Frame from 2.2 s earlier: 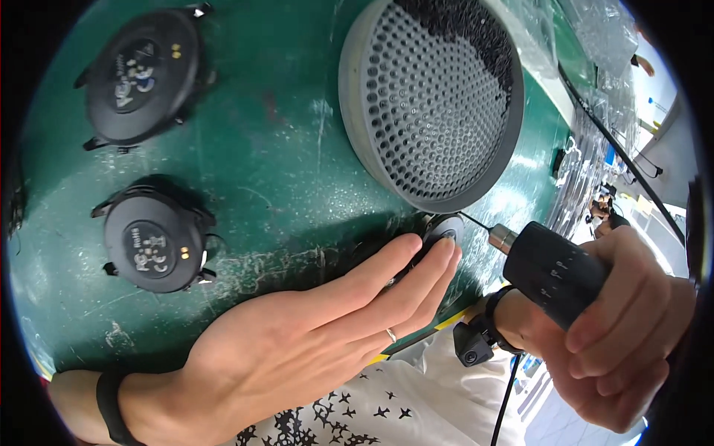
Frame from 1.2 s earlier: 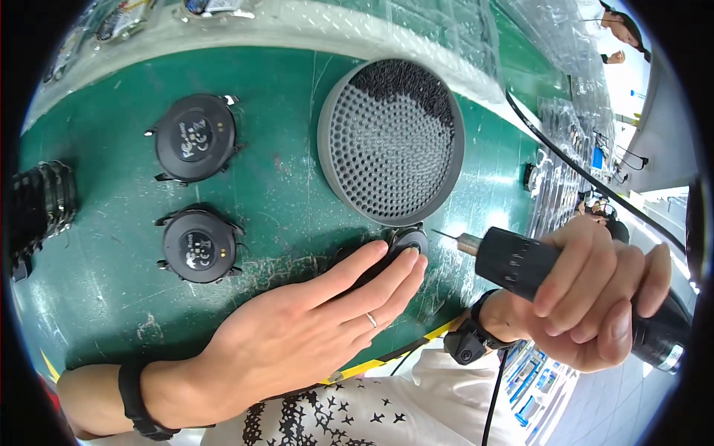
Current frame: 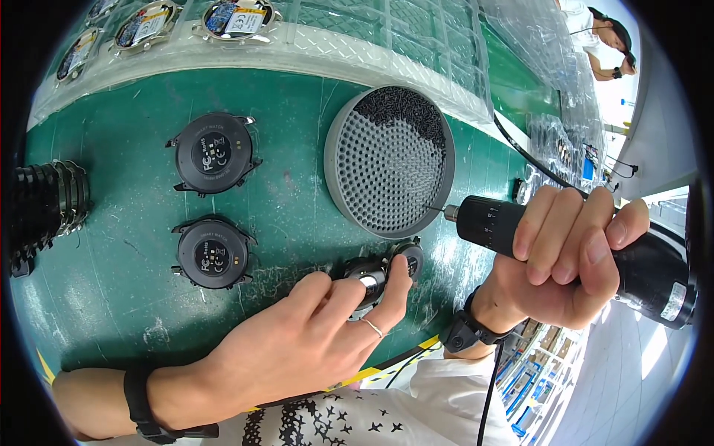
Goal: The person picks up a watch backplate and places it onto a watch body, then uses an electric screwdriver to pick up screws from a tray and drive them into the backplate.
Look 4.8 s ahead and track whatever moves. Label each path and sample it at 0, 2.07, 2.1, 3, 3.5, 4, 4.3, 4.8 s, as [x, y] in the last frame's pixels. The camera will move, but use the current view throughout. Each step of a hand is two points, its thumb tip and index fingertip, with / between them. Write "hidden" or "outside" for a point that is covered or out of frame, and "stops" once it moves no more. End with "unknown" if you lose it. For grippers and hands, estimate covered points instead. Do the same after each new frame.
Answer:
black electric screwdriver: [563, 248] [527, 302] [526, 301] [565, 268] [565, 268] [565, 279] [562, 317] [552, 312]
left hand: [356, 318]/[375, 280] [347, 309]/[374, 280] [346, 309]/[373, 281] [352, 312]/[383, 280] [349, 307]/[387, 274] [358, 315]/[392, 281] [355, 323]/[383, 288] [353, 322]/[376, 286]
right hand: [600, 243]/[620, 231] [593, 342]/[607, 323] [593, 341]/[609, 322] [589, 272]/[625, 243] [588, 273]/[625, 245] [594, 287]/[628, 266] [591, 342]/[624, 318] [561, 338]/[613, 310]

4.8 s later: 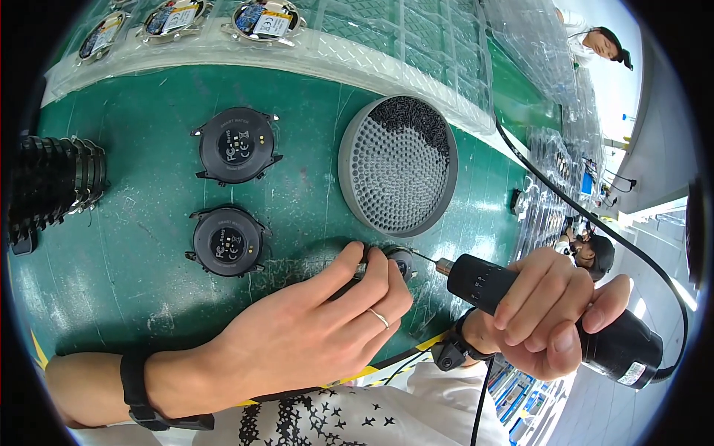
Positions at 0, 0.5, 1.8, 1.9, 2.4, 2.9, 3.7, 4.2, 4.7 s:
black electric screwdriver: [547, 309] [538, 303] [513, 291] [512, 292] [567, 276] [563, 264] [541, 307] [534, 305] [519, 304]
left hand: [354, 319]/[378, 284] [356, 321]/[379, 287] [364, 305]/[385, 282] [360, 308]/[384, 283] [352, 336]/[393, 291] [353, 323]/[388, 283] [350, 322]/[390, 276] [355, 316]/[390, 275] [355, 314]/[389, 276]
right hand: [556, 333]/[606, 307] [562, 334]/[594, 311] [558, 326]/[582, 308] [558, 329]/[582, 312] [609, 284]/[623, 279] [589, 257]/[614, 242] [561, 344]/[589, 330] [548, 351]/[583, 330] [551, 362]/[585, 329]

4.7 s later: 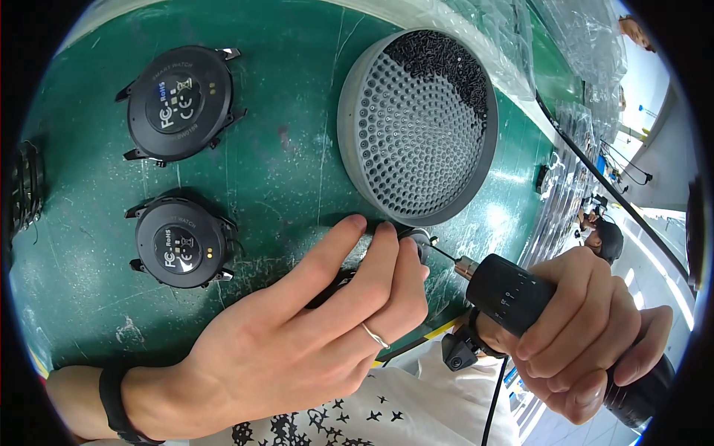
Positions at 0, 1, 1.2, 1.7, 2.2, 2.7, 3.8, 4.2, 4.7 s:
black electric screwdriver: [560, 326] [613, 314] [622, 285] [615, 296] [610, 292] [613, 290] [615, 286] [595, 320] [595, 323]
silver-rimmed watch with black backplate: [413, 246] [408, 253] [422, 267] [503, 231] stops
black watch with black backplate: [340, 288] hidden hidden [358, 266] [386, 259] [416, 250] stops
left hand: [361, 310]/[405, 266] [343, 332]/[402, 278] [349, 344]/[417, 299] [331, 316]/[388, 280] [364, 318]/[402, 284] [362, 305]/[405, 268] [366, 312]/[409, 270] [364, 315]/[407, 270] [364, 318]/[406, 273]
right hand: [583, 404]/[620, 366] [622, 345]/[642, 328] [640, 295]/[648, 285] [625, 299]/[643, 282] [622, 297]/[642, 280] [630, 296]/[654, 280] [638, 291]/[656, 278] [614, 335]/[642, 315] [607, 344]/[643, 320]

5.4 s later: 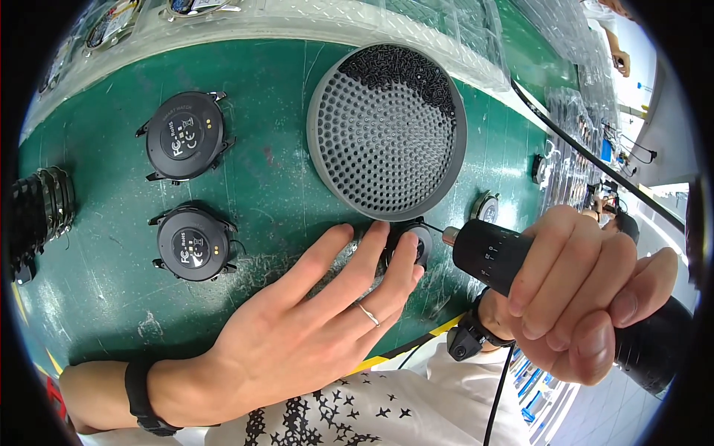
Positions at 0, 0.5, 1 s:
black electric screwdriver: [563, 285] [573, 301] [601, 253]
right hand: [591, 337]/[621, 313] [589, 335]/[620, 318] [630, 247]/[661, 229]

